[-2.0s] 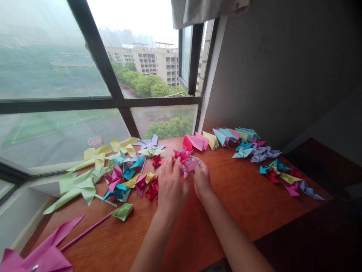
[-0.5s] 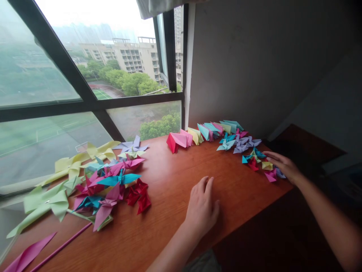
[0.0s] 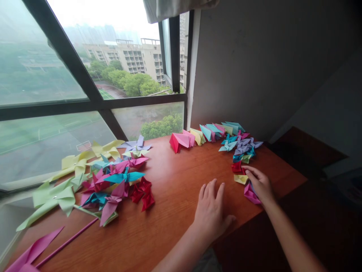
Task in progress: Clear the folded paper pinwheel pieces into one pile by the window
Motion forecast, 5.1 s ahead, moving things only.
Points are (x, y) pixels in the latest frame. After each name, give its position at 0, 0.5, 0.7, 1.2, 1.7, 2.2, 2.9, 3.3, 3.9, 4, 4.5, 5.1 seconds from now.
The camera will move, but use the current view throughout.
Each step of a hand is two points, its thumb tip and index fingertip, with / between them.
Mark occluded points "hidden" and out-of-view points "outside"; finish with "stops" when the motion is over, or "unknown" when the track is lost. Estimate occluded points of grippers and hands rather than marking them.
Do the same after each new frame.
bunch of yellow, pink and purple origami: (248, 187) (228, 194) (224, 191) (127, 185) (111, 192) (111, 192) (111, 192) (111, 192) (111, 192) (111, 192) (111, 192) hidden
bunch of lavender, teal and green origami: (244, 151) (244, 151) (244, 151) (244, 151) (244, 151) (244, 151) (243, 151) (242, 152) (231, 167) (228, 169) (205, 170) (119, 179)
left hand: (234, 222)/(225, 186) (231, 215)/(229, 185) (226, 214)/(226, 186) (138, 196)/(131, 175) (135, 188)/(131, 177) (218, 201)/(217, 180) (222, 199)/(222, 178) (229, 193)/(226, 171) (228, 182)/(228, 160) (226, 183)/(227, 161) (194, 173)/(189, 163) (91, 183)/(87, 175)
right hand: (246, 171)/(243, 167) (228, 183)/(226, 178) (228, 185)/(227, 178) (136, 174)/(136, 167) (190, 163)/(190, 156) (263, 150)/(265, 146) (254, 143)/(253, 141) (250, 146)/(249, 147) (236, 157)/(231, 157) (236, 159)/(231, 159) (211, 162)/(206, 157) (132, 155)/(131, 153)

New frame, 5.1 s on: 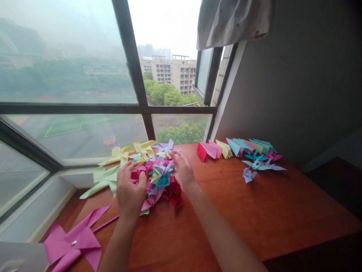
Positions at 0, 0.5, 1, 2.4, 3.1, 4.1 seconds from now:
bunch of teal, magenta and lavender paper cranes: (263, 162) (263, 162) (263, 162) (260, 168) (261, 172) (263, 173)
left hand: (143, 171)/(140, 163) (181, 191)/(184, 181) (233, 196)/(235, 180) (249, 185)/(243, 167) (251, 187)/(245, 169) (257, 182)/(253, 167)
right hand: (174, 154)/(171, 152) (217, 168)/(215, 164) (287, 160)/(286, 158) (266, 157)/(265, 153) (262, 167)/(258, 165) (271, 182)/(268, 169)

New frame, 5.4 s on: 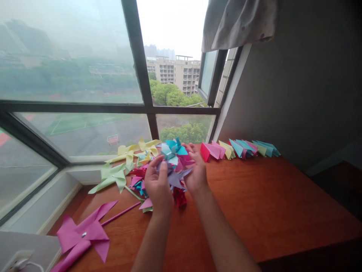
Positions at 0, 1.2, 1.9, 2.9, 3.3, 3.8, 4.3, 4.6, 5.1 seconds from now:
bunch of teal, magenta and lavender paper cranes: (175, 160) (161, 171) (168, 181) stops
bunch of red and pink paper planes: (212, 151) (212, 151) (212, 151) (212, 151) (212, 151) (210, 150) (209, 151) (210, 150) (193, 153)
left hand: (165, 162)/(163, 157) (177, 186)/(175, 174) (186, 198)/(188, 183) (226, 220)/(228, 219) (226, 221)/(227, 220) stops
right hand: (189, 151)/(188, 143) (203, 170)/(202, 167) (201, 173)/(200, 168) (222, 165)/(221, 162) (219, 158)/(218, 155) (207, 152)/(213, 146) (212, 154)/(209, 152) (214, 153)/(211, 151) (199, 160)/(194, 156)

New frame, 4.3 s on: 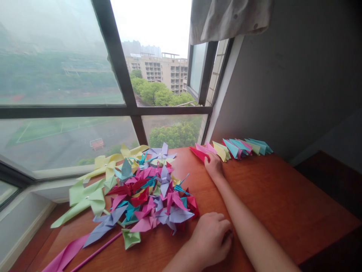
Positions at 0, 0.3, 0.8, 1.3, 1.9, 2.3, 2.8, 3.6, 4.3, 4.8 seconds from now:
bunch of red and pink paper planes: (204, 154) (204, 153) (186, 160) (138, 204) stops
bunch of green, red and teal paper planes: (231, 149) (231, 149) (231, 149) (231, 149) (231, 149) (229, 147) (227, 148) (231, 150) (246, 160) (191, 159)
right hand: (207, 158)/(204, 155) (210, 157)/(206, 155) (195, 170)/(189, 166) (193, 186)/(186, 175) (222, 152)/(227, 144) (220, 153)/(223, 148) (226, 151)/(225, 147) (238, 155)/(237, 158) (253, 170)/(254, 171) (200, 170)/(199, 169)

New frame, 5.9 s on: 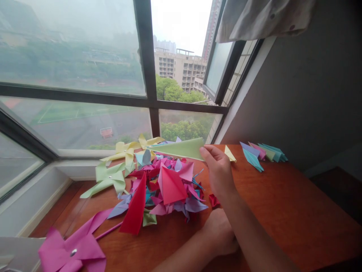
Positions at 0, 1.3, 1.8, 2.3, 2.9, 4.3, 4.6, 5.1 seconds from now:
bunch of green, red and teal paper planes: (180, 150) (167, 172) stops
teal paper plane: (253, 159) (253, 159) (253, 159) (253, 159) (253, 159) (251, 168) (248, 171) (243, 177)
teal paper plane: (277, 153) (277, 153) (272, 147) (280, 150) (290, 156) stops
left hand: (246, 236)/(243, 235) (238, 232)/(241, 234) (239, 230)/(241, 233) stops
right hand: (201, 148)/(196, 147) (271, 165)/(273, 163) (265, 150)/(272, 145) (261, 150)/(263, 148) (264, 158)/(262, 157) (254, 177)/(258, 182) (256, 183)/(254, 183) (257, 190)/(252, 186)

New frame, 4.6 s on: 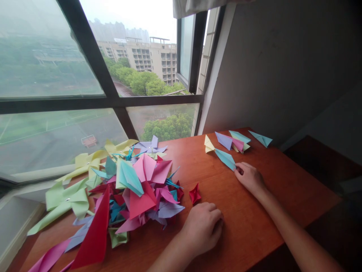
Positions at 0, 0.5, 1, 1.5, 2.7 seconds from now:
teal paper plane: (226, 159) (221, 168) stops
right hand: (236, 169)/(234, 169) (237, 177)/(233, 173) (247, 151)/(250, 146) (233, 141)/(236, 137) (247, 144)/(247, 143)

